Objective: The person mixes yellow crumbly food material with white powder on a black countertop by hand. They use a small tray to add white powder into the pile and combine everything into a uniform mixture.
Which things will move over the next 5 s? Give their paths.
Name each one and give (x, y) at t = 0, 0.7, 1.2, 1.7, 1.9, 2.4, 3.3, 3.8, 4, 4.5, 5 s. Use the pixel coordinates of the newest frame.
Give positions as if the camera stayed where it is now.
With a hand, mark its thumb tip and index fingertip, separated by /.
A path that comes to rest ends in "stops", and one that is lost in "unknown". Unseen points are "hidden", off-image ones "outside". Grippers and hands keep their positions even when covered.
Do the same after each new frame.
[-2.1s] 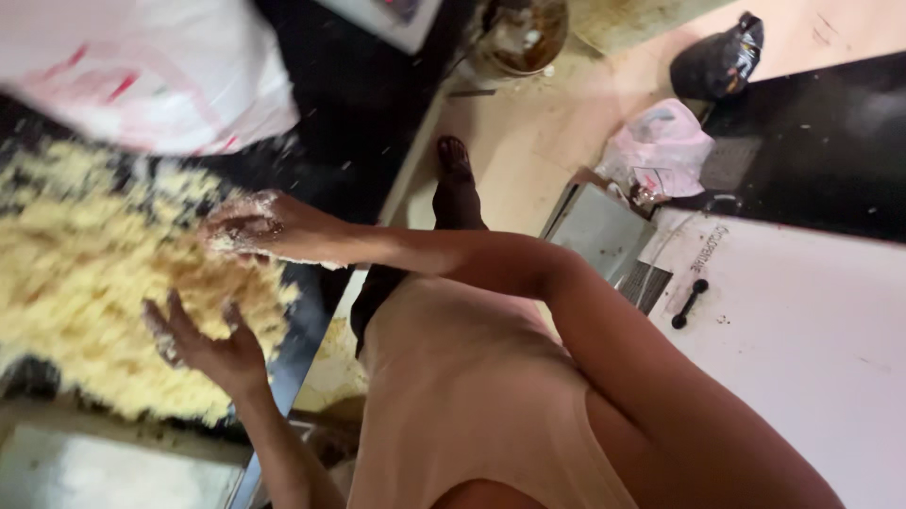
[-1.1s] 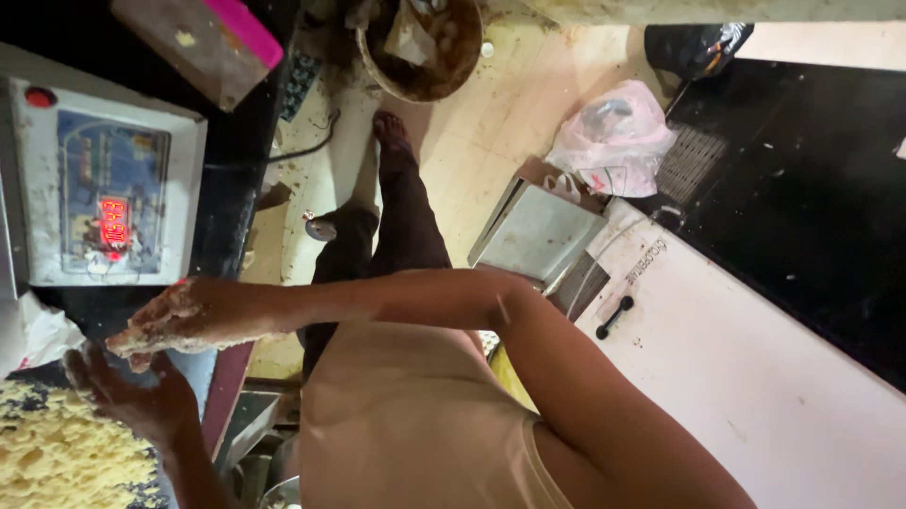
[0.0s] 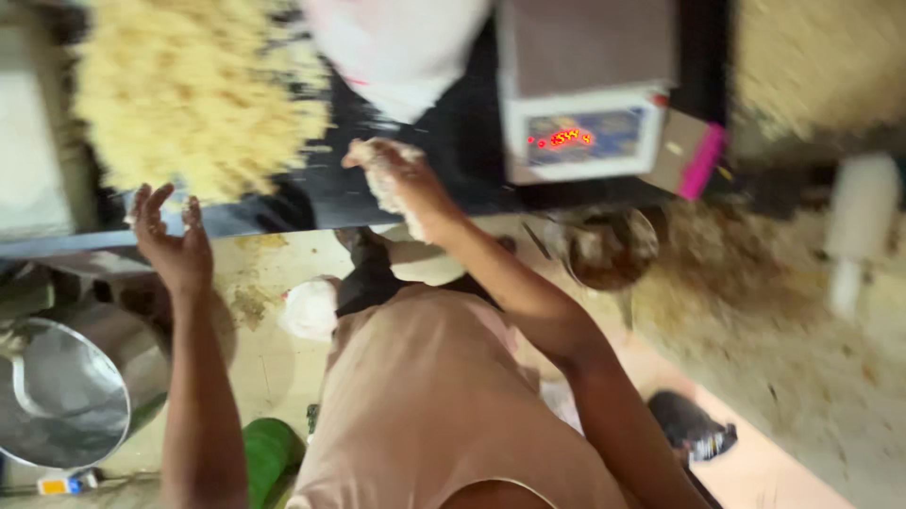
rectangular metal tray: (21, 134) outside outside outside outside outside outside outside outside outside (540, 96)
heap of white powder: (11, 148) (6, 172) outside outside outside (27, 89) (64, 116) (88, 75) stops
left hand: (193, 204)/(163, 191) outside outside outside outside outside outside outside outside outside (381, 82)/(391, 55)
right hand: (361, 148)/(356, 170) (201, 102)/(172, 60) (204, 125)/(165, 72) (63, 64)/(77, 29) (70, 9)/outside outside outside outside (21, 111)/(28, 61) (60, 144)/(63, 70) (619, 193)/(632, 174)

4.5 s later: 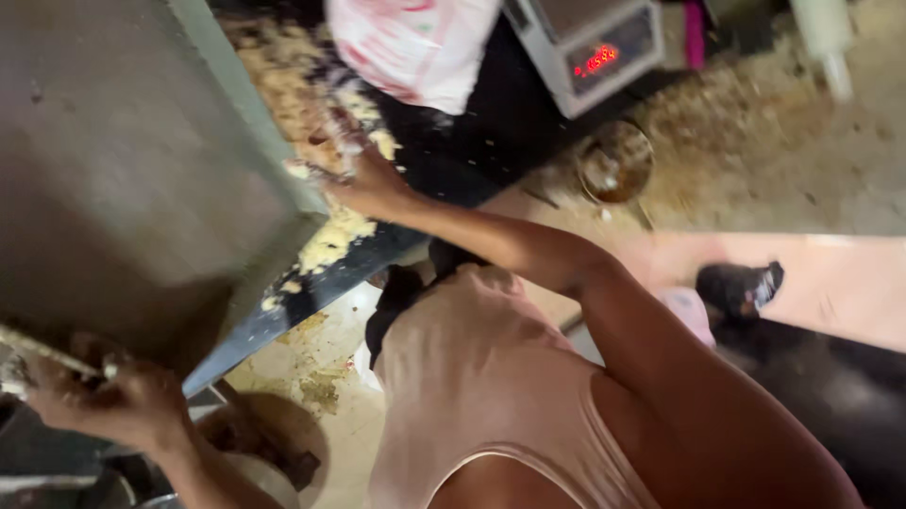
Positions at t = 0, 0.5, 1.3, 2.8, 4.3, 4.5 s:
rectangular metal tray: (120, 198) (654, 31) outside stops
pile of yellow crumbly dough: (311, 141) (311, 141) (311, 141) (242, 181) (230, 164) (207, 158)
heap of white powder: (237, 163) (237, 163) (237, 163) (200, 136) (148, 111) (148, 111)
left hand: (129, 345)/(58, 332) (554, 47)/(539, 36) (236, 276)/(207, 259) (219, 169)/(186, 121) (254, 201)/(219, 157) (254, 200)/(218, 158)
right hand: (297, 185)/(288, 125) (710, 102)/(709, 88) (323, 174)/(308, 163) (248, 140)/(232, 88) (322, 88)/(327, 66) unknown

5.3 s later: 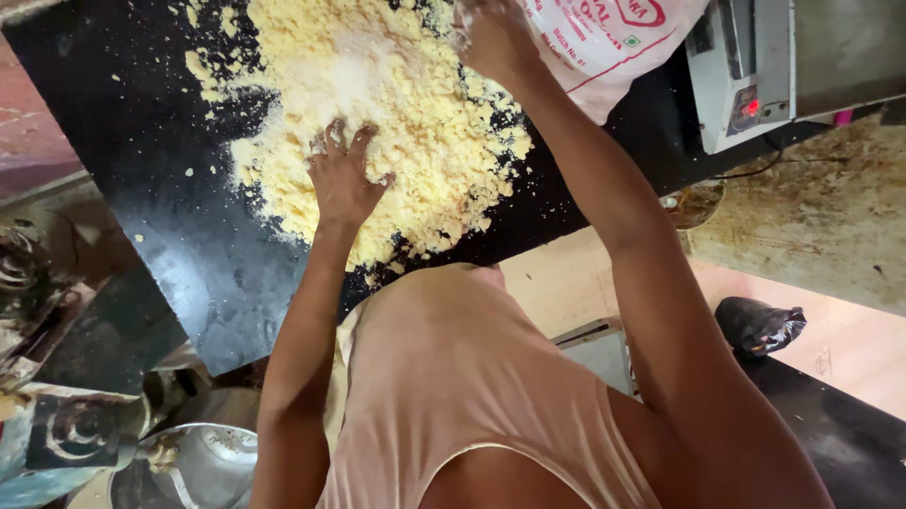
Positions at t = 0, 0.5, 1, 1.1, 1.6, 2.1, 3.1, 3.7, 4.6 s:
pile of yellow crumbly dough: (375, 127) (376, 140) (379, 123) (376, 113) (379, 113) (355, 138) (322, 178) (346, 123) (363, 140)
heap of white powder: (357, 78) (346, 92) (400, 77) (409, 66) (393, 70) hidden hidden hidden hidden
left hand: (389, 179)/(368, 131) (376, 135)/(348, 113) (393, 111)/(364, 38) (386, 104)/(366, 40) (391, 144)/(355, 89) (361, 124)/(316, 88) (384, 189)/(336, 167) (364, 91)/(300, 69) (364, 133)/(320, 91)
right hand: (459, 43)/(473, 10) (601, 236)/(598, 229) (629, 242)/(627, 229) (628, 238)/(630, 234) (456, 182)/(477, 129) (363, 112)/(351, 69) (399, 259)/(361, 227) (415, 106)/(397, 59) (400, 106)/(409, 66)

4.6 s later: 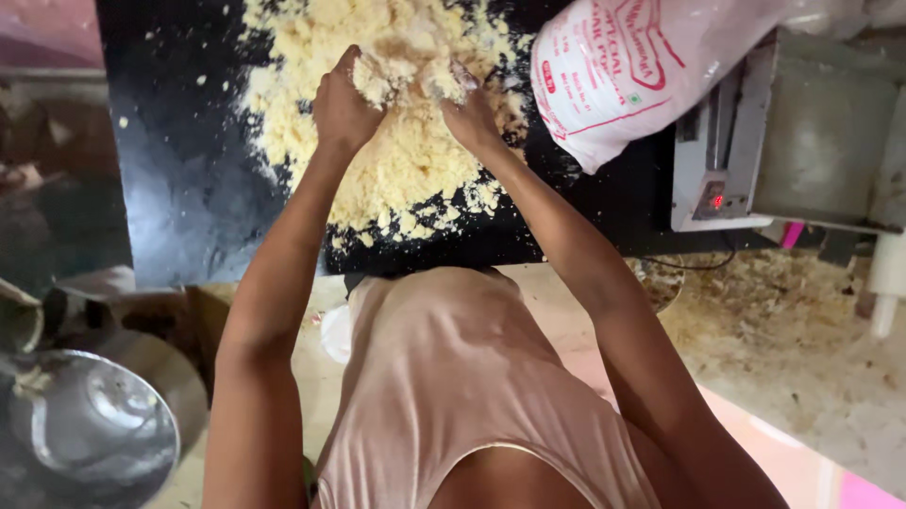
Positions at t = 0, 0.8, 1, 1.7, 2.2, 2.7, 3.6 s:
pile of yellow crumbly dough: (385, 113) (370, 116) (377, 106) (398, 78) (378, 75) (386, 86) (375, 102)
left hand: (389, 105)/(363, 54) (330, 42)/(335, 38) (329, 8)/(350, 16) (339, 147)/(336, 127) (360, 96)/(329, 63) (337, 56)/(315, 39) (361, 67)/(334, 52)
right hand: (429, 94)/(448, 66) (376, 60)/(384, 39) (365, 42)/(379, 2) (442, 161)/(469, 121) (404, 114)/(416, 67) (428, 83)/(445, 51) (413, 92)/(424, 53)

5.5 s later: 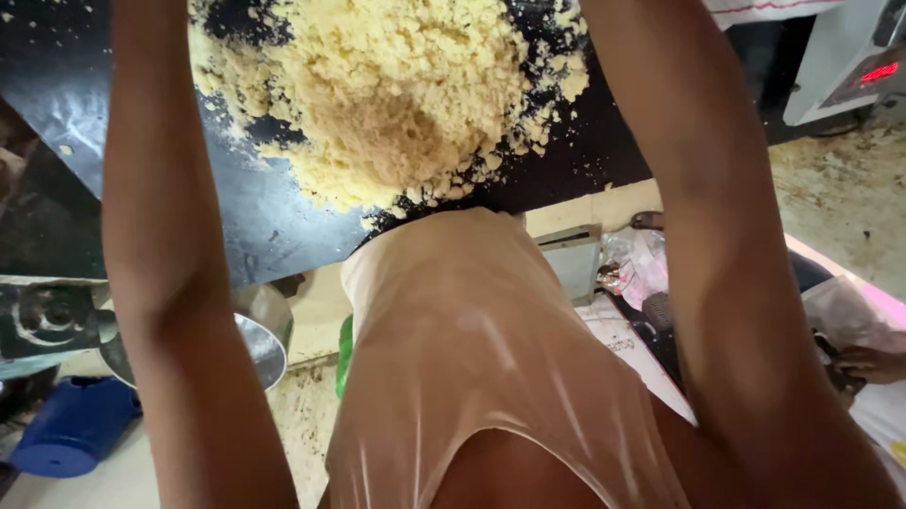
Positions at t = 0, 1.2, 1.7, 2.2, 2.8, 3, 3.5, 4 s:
pile of yellow crumbly dough: hidden hidden (386, 85) (377, 60) (387, 55) (374, 37) (387, 80) (404, 95)

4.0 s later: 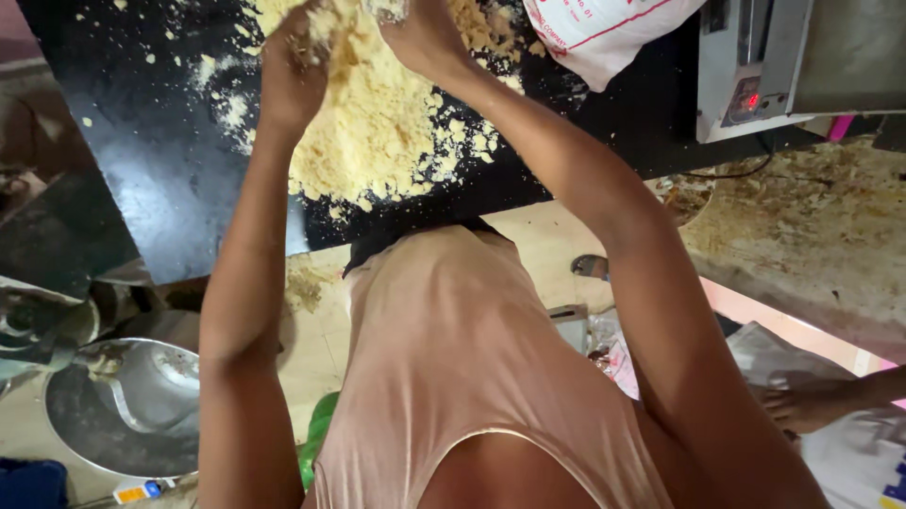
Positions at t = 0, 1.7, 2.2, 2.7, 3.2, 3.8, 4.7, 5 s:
pile of yellow crumbly dough: (371, 85) (382, 100) (374, 98) (375, 92) (374, 94) (373, 100) (358, 91) (355, 108)
right hand: (396, 32)/outside (456, 16)/(470, 36) (360, 13)/(379, 21) (367, 6)/outside (374, 70)/(406, 13) (405, 79)/(409, 11) (385, 30)/outside (372, 41)/(389, 2)

